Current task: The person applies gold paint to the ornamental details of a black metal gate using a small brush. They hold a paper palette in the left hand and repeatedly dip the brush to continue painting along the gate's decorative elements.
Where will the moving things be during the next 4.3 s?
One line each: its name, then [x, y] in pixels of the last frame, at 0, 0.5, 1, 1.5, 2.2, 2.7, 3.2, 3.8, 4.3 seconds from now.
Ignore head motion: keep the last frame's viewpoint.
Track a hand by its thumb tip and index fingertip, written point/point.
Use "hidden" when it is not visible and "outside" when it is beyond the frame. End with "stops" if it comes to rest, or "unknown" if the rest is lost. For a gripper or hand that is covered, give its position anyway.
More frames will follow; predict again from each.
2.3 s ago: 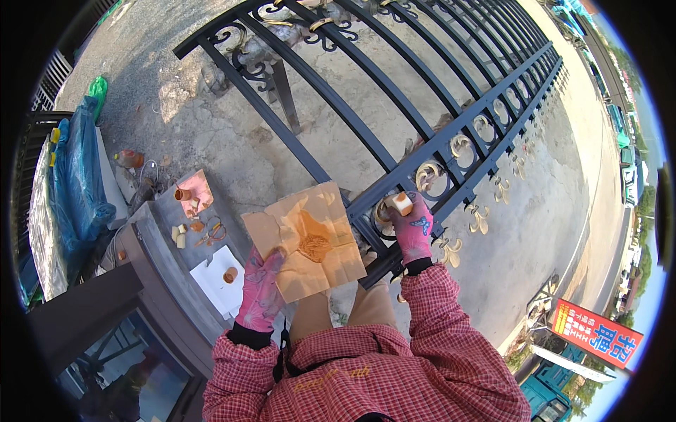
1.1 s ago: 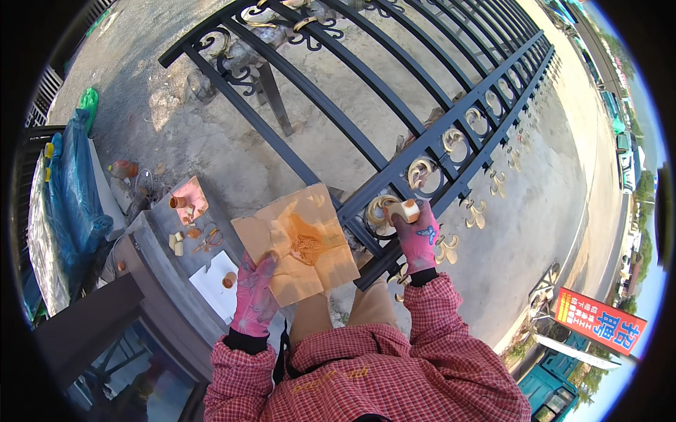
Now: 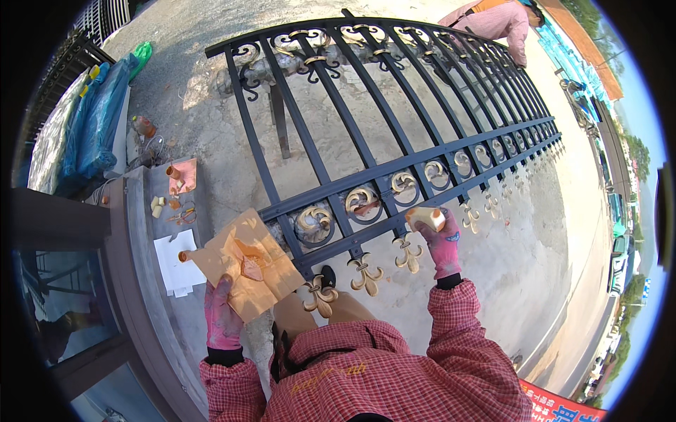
paint-stained brown paper palette: [247, 265] [343, 244] [482, 243] [535, 205] [557, 175] [557, 160] [557, 166] [559, 169] [558, 150]
small white sponge brush: [425, 218] [489, 288] [537, 289] [561, 259] [574, 199] [568, 168] [566, 160] [569, 163] [570, 151]
left hand: [227, 278]/[221, 258] [329, 255]/[320, 229] [481, 247]/[472, 234] [535, 205]/[529, 198] [558, 175]/[551, 170] [557, 162]/[550, 158] [558, 168]/[550, 165] [563, 173]/[555, 167] [561, 153]/[555, 149]
right hand: [418, 224]/[430, 212] [484, 289]/[493, 283] [536, 289]/[541, 287] [560, 259]/[563, 257] [573, 199]/[574, 196] [568, 168]/[568, 164] [566, 161]/[565, 155] [569, 164]/[569, 161] [569, 152]/[570, 149]

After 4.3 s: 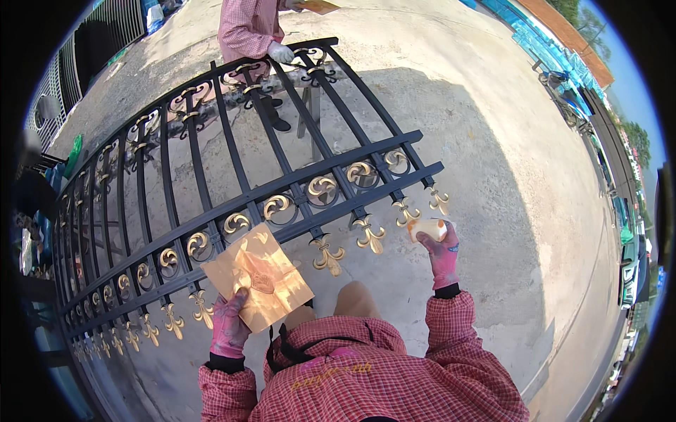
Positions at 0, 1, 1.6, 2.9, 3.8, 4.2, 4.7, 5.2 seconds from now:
paint-stained brown paper palette: [258, 276] [300, 209] [299, 192] [297, 188] [292, 197] [278, 207] stops
small white sponge brush: [427, 229] [399, 165] [401, 170] [411, 173] [379, 175] [368, 182] [370, 179] [371, 174]
left hand: [243, 291]/[242, 276] [292, 220]/[280, 216] [289, 200]/[280, 197] [285, 197]/[280, 193] [279, 206]/[274, 204] [267, 217]/[261, 214] stops
right hand: [420, 234]/[431, 223] [398, 173]/[400, 160] [399, 173]/[404, 166] [404, 174]/[410, 168] [375, 180]/[382, 168] [366, 189]/[370, 174] [367, 184]/[374, 174] [369, 183]/[377, 174]

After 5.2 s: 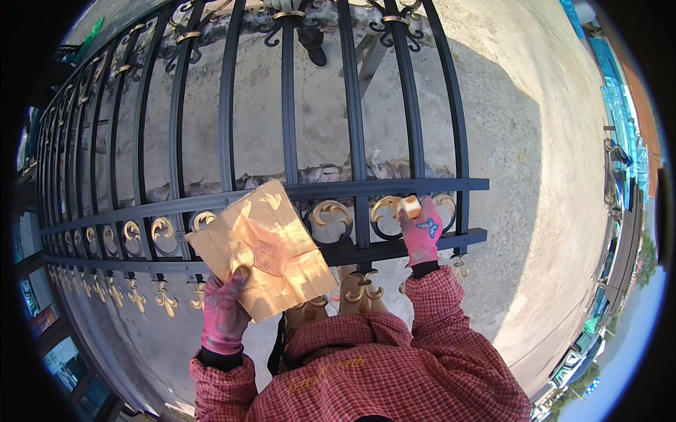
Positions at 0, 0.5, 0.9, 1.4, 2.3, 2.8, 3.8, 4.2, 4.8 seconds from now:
paint-stained brown paper palette: [261, 250] [260, 261] [242, 273] [200, 254] [189, 242] [174, 242] [161, 264] [164, 265] [138, 258]
small white sponge brush: [409, 206] [386, 217] [366, 228] [358, 209] [369, 227] [297, 231] [285, 218] [308, 223] [249, 231]
left hand: [240, 271]/[241, 247] [240, 285]/[240, 260] [224, 296]/[222, 272] [177, 272]/[185, 250] [166, 257]/[174, 236] [155, 257]/[162, 238] [145, 281]/[153, 262] [150, 281]/[154, 266] [124, 271]/[130, 256]
right hand: [401, 215]/[416, 209] [390, 220]/[396, 203] [359, 231]/[374, 216] [352, 214]/[366, 206] [358, 229]/[374, 226] [290, 237]/[304, 217] [284, 229]/[284, 211] [296, 225]/[315, 214] [245, 233]/[254, 219]

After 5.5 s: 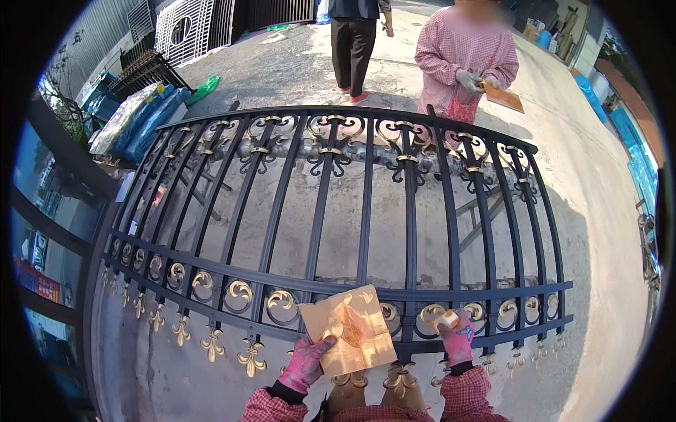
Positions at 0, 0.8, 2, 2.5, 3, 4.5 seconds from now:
paint-stained brown paper palette: [349, 330] [341, 352] [308, 377] [327, 354] [342, 326] [285, 324]
small white sponge brush: [446, 320] [472, 330] [335, 389] [438, 358] [446, 315] [390, 315]
left hand: [330, 339]/[332, 327] [324, 361]/[325, 343] [287, 378]/[292, 358] [306, 358]/[312, 340] [321, 330]/[323, 316] [263, 329]/[268, 314]
right hand: [437, 327]/[448, 317] [466, 336]/[479, 325] [338, 394]/[341, 376] [425, 360]/[443, 351] [441, 319]/[454, 316] [387, 322]/[396, 307]

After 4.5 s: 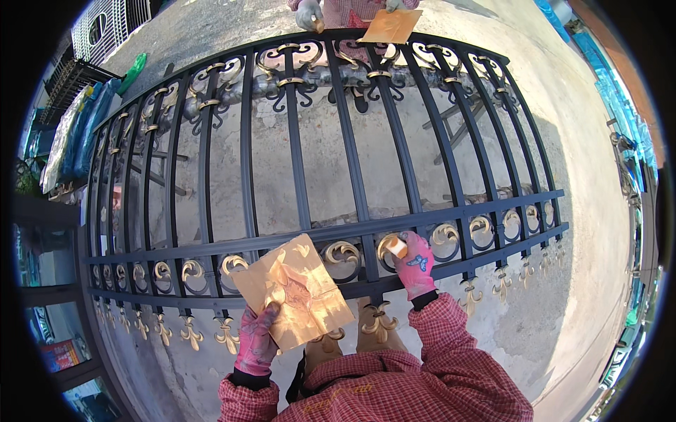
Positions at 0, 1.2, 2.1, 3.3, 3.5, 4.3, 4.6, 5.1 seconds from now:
paint-stained brown paper palette: [294, 292] [277, 290] [260, 294] [213, 310] [205, 311] [180, 309] [170, 310] [167, 310]
small white sponge brush: [396, 247] [409, 248] [383, 254] [315, 265] [290, 261] [302, 256] [272, 265] [263, 252]
left hand: [272, 307]/[271, 287] [258, 306]/[255, 284] [239, 311]/[239, 292] [199, 327]/[199, 310] [191, 326]/[192, 310] [168, 322]/[169, 308] [159, 323]/[162, 309] [155, 322]/[158, 309]
right hand: [394, 254]/[401, 237] [402, 254]/[412, 237] [379, 257]/[391, 242] [313, 271]/[318, 252] [298, 264]/[293, 247] [305, 262]/[305, 247] [268, 267]/[277, 256] [260, 258]/[269, 250]

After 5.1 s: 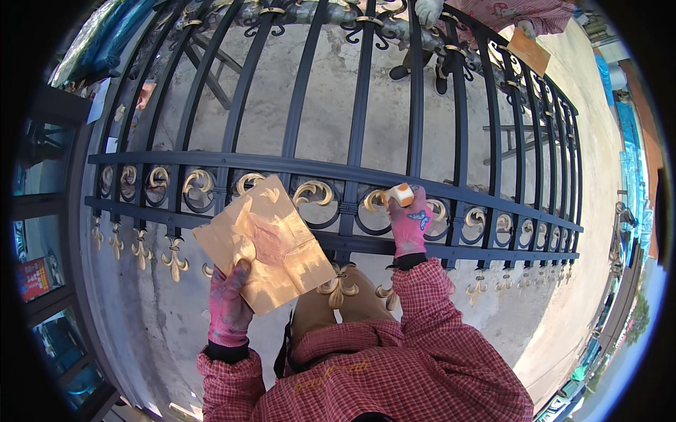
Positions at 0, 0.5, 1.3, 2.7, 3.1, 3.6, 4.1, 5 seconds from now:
paint-stained brown paper palette: [264, 245] [260, 229] [237, 218] [239, 226] [211, 215] [195, 209] [189, 204] [168, 206]
small white sponge brush: [399, 195] [397, 203] [395, 202] [274, 241] [336, 214] [323, 201] [331, 198] [276, 191]
left hand: [241, 263]/[240, 241] [234, 246]/[234, 225] [210, 231]/[214, 209] [218, 238]/[220, 216] [189, 226]/[195, 209] [172, 221]/[179, 204] [167, 215]/[174, 200] [147, 219]/[155, 202]
right hand: [392, 201]/[406, 195] [388, 205]/[403, 200] [386, 208]/[399, 199] [278, 251]/[272, 220] [331, 218]/[342, 202] [327, 208]/[327, 188] [330, 206]/[339, 191] [270, 198]/[283, 187]

